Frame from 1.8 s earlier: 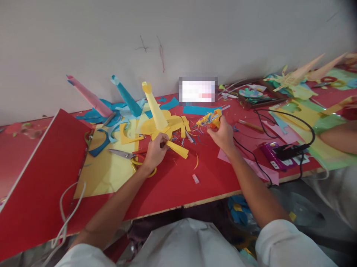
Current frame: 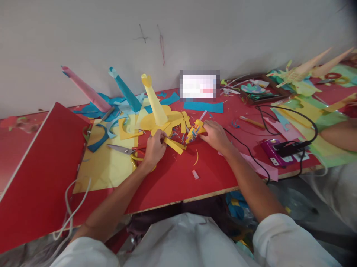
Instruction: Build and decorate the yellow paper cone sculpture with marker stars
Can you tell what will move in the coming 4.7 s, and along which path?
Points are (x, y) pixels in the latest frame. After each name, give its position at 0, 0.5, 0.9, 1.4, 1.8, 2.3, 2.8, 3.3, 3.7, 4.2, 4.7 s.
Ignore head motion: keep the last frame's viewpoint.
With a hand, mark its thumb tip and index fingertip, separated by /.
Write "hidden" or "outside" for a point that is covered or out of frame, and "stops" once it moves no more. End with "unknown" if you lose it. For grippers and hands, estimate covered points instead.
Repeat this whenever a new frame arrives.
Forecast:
yellow hot glue gun: (196, 129) (196, 129) (196, 130) (197, 129) (210, 120) (211, 124) (216, 125) stops
yellow paper strips: (175, 145) (175, 146) (175, 146) (176, 145) (176, 144) (177, 145) (170, 139) (172, 140) (174, 136) (176, 134) (165, 135)
left hand: (163, 144)/(166, 138) (163, 143)/(166, 138) (163, 143)/(166, 138) (164, 142)/(167, 138) (164, 142)/(168, 138) (164, 143)/(169, 137) (163, 144)/(169, 137) (166, 143)/(172, 135) (175, 142)/(175, 134) (167, 137)/(169, 137) (163, 131)/(163, 132)
right hand: (200, 133)/(199, 129) (201, 133)/(199, 131) (201, 132)/(199, 132) (197, 135)/(200, 130) (210, 124)/(213, 125) (215, 116)/(210, 121) (166, 143)/(175, 143) (173, 142)/(176, 143) (178, 136)/(180, 138) (180, 126)/(180, 130) (167, 133)/(169, 141)

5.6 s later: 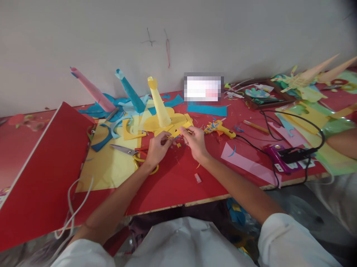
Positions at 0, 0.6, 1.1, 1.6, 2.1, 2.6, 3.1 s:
right hand: (180, 126)/(183, 136) (184, 123)/(186, 131) (186, 122)/(186, 126) (200, 115)/(201, 123) (201, 116)/(200, 132) (189, 121)/(188, 128) (183, 128)/(185, 137)

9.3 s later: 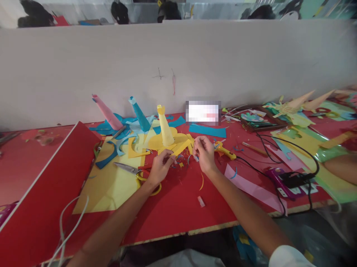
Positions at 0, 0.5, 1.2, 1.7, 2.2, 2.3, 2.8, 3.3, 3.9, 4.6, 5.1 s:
yellow hot glue gun: (221, 149) (221, 149) (221, 149) (221, 149) (221, 149) (221, 149) (221, 149) (221, 149) (221, 149) (214, 147) (222, 141)
yellow paper strips: (181, 148) (183, 152) (180, 148) (183, 150) (158, 150) (157, 149) hidden hidden hidden hidden hidden
yellow paper strips: hidden hidden hidden hidden hidden hidden hidden (176, 155) (174, 159) (174, 153) (183, 163)
left hand: (176, 155)/(173, 158) (179, 157)/(176, 161) (175, 155)/(173, 158) (178, 157)/(175, 160) (162, 151)/(162, 150) (161, 149)/(161, 148) (170, 155)/(172, 155) (175, 155)/(175, 155) (172, 155)/(173, 155) (172, 154)/(172, 157) (180, 164)/(181, 165)
right hand: (197, 138)/(196, 145) (190, 144)/(183, 154) (201, 138)/(198, 153) (192, 142)/(191, 149) (194, 141)/(195, 142) (187, 148)/(190, 143) (196, 149)/(190, 144) (174, 166)/(172, 169) (176, 154)/(179, 154) (203, 147)/(208, 147) (220, 146)/(226, 142)

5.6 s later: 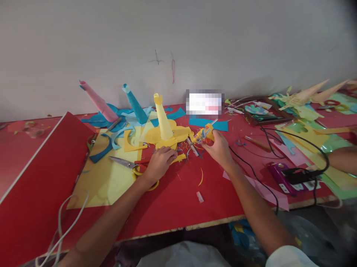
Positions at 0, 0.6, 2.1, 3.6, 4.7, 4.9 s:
yellow hot glue gun: (205, 133) (195, 139) (216, 140) (219, 142) stops
yellow paper strips: (180, 158) (178, 158) (180, 158) (173, 149) (176, 147) (176, 145)
right hand: (200, 140)/(207, 137) (199, 145)/(199, 143) (221, 133)/(221, 137) (174, 145)/(176, 148) (181, 139)/(182, 144) (191, 133)/(192, 143)

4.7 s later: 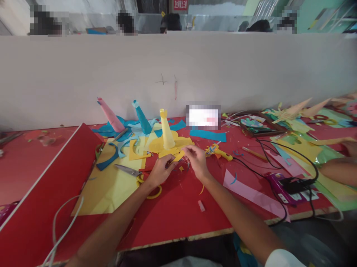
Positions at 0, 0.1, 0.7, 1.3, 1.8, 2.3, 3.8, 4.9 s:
yellow paper strips: (179, 156) (179, 154) (177, 157) (176, 152) (178, 155) (179, 155) (157, 150) hidden
left hand: (179, 161)/(174, 166) (177, 160)/(173, 165) (177, 160)/(174, 165) (175, 158)/(172, 164) (176, 160)/(173, 166) (176, 160)/(173, 164) (160, 149)/(161, 148) (171, 159)/(173, 154)
right hand: (184, 148)/(184, 153) (193, 143)/(194, 152) (179, 153)/(182, 157) (180, 151)/(181, 155) (182, 150)/(180, 156) (188, 147)/(180, 150) (194, 152)/(191, 153) (186, 157)/(178, 157)

